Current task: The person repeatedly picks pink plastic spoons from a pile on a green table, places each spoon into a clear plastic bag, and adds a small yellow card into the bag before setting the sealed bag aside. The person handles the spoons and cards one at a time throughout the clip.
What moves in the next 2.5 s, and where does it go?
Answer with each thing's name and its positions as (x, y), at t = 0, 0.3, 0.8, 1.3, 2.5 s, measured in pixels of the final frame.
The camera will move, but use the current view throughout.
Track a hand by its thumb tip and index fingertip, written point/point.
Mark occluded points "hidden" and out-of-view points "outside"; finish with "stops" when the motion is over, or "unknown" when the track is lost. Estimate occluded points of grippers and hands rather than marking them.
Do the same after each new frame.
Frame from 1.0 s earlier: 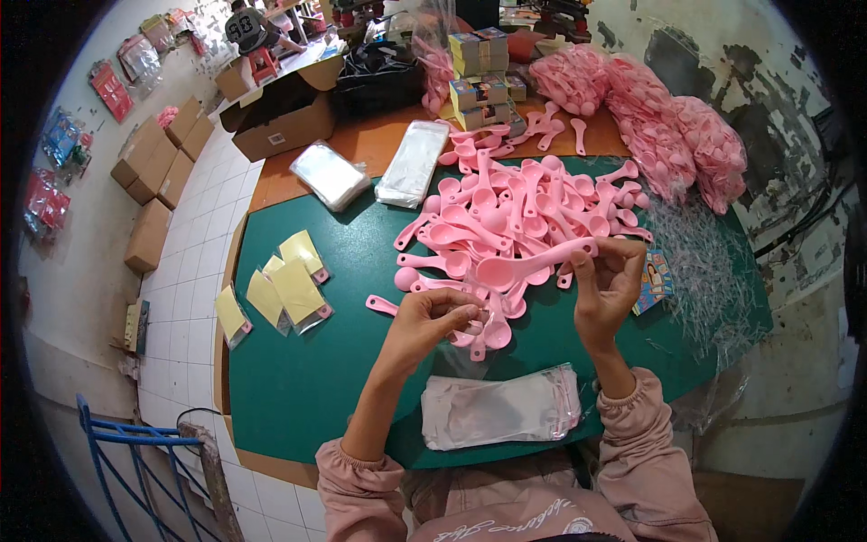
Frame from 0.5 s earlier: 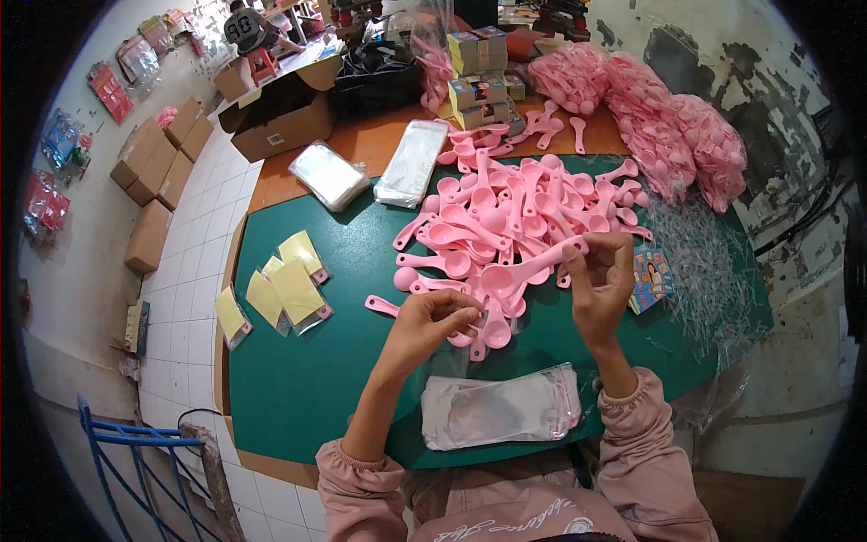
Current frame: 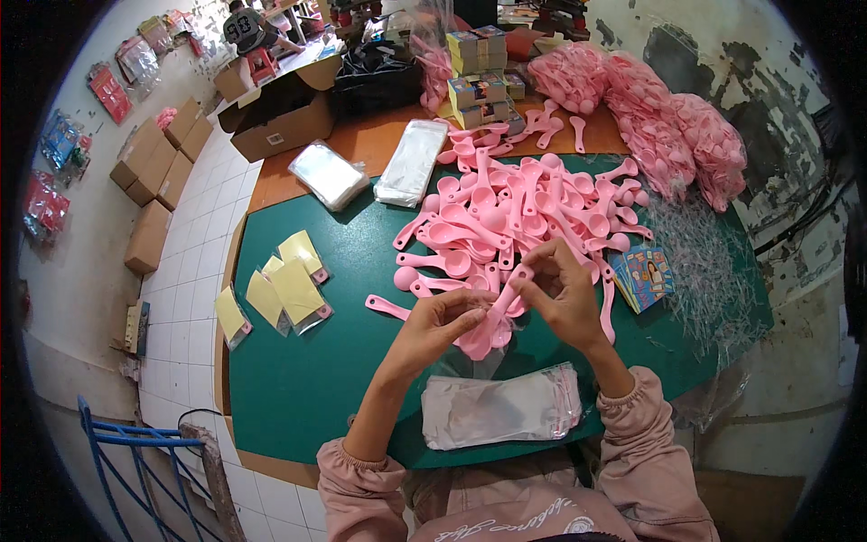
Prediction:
pink plastic spoon: (496, 312) (485, 312) (463, 342) (452, 326) (457, 328)
clear plastic bag: (474, 350) (467, 342) (466, 335) (457, 319) (462, 320)
small printed picture card: (646, 275) (646, 275) (646, 275) (667, 270) (528, 290)
left hand: (484, 309)/(492, 293) (475, 298)/(489, 307) (467, 289)/(489, 288) (465, 273)/(476, 275) (476, 280)/(485, 284)
right hand: (517, 276)/(532, 262) (528, 282)/(522, 266) (634, 253)/(629, 242) (670, 243)/(673, 232) (555, 277)/(553, 261)

